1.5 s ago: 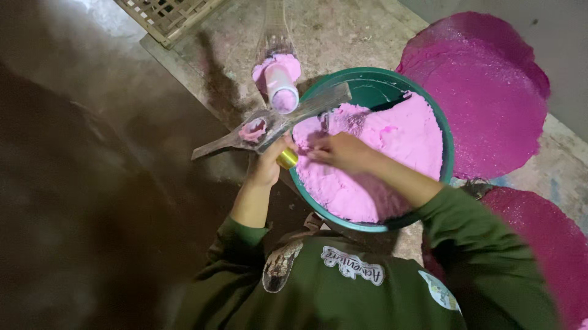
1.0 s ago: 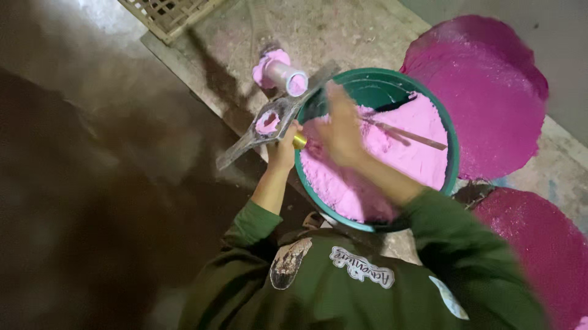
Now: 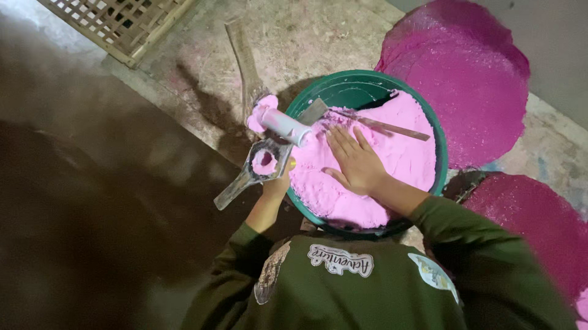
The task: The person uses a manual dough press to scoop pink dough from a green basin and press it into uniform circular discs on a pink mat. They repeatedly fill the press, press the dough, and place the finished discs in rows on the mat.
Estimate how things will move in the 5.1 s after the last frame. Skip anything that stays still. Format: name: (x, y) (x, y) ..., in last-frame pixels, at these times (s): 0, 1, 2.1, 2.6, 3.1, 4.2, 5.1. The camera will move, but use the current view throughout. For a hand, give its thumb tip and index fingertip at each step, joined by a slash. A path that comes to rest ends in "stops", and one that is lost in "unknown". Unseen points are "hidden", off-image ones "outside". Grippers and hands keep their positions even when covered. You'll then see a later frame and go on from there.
wooden manual dough press: (266, 142) (251, 136) (334, 146) (336, 150) (338, 144) (332, 146) (307, 110)
flat brown scraper stick: (381, 126) (356, 136) (405, 171) (405, 188) (408, 171) (392, 163) (341, 181)
left hand: (290, 153)/(293, 152) (277, 147)/(278, 146) (350, 166)/(346, 134) (350, 166)/(350, 126) (351, 165)/(352, 124) (341, 154)/(348, 120) (321, 120)/(305, 93)
right hand: (325, 172)/(329, 135) (345, 141)/(343, 131) (379, 176)/(372, 165) (373, 181)/(372, 169) (404, 175)/(388, 161) (431, 176)/(418, 157) (356, 194)/(344, 168)

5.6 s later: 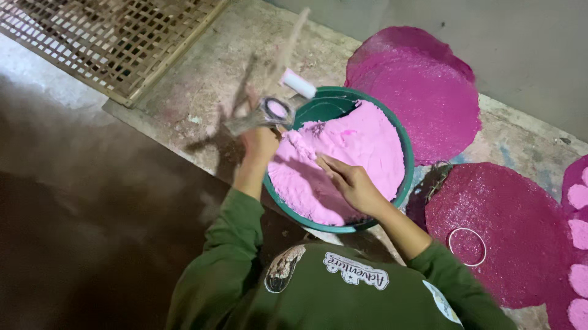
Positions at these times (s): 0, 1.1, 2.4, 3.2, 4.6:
wooden manual dough press: (275, 103) (545, 304) (506, 268) (493, 252) (577, 293)
white ring mold: (467, 247) (467, 247) (467, 247) (467, 247) (496, 271)
left hand: (282, 114)/(257, 86) (504, 303)/(508, 268) (439, 195)/(451, 197) (442, 180)/(449, 187) (436, 278)/(440, 219)
right hand: (331, 176)/(321, 156) outside (543, 296)/(525, 327) (530, 284)/(516, 293) outside/(548, 309)

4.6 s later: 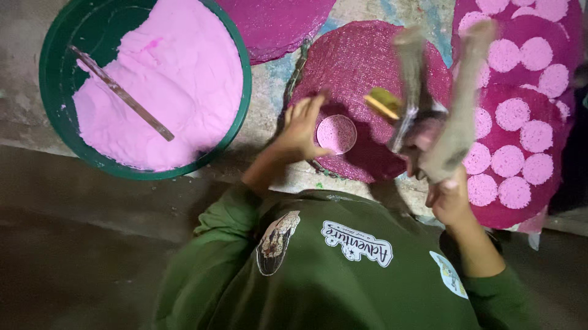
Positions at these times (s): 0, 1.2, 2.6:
wooden manual dough press: (432, 124) (500, 167) (343, 97)
white ring mold: (336, 134) (338, 111) (338, 111)
round dark pink mesh mat: (369, 101) (374, 99) (375, 88)
left hand: (333, 156)/(321, 94) (299, 93)/(275, 62) (254, 41)/(278, 56)
right hand: (453, 179)/(416, 149) (493, 219)/(465, 183) (371, 111)/(386, 135)

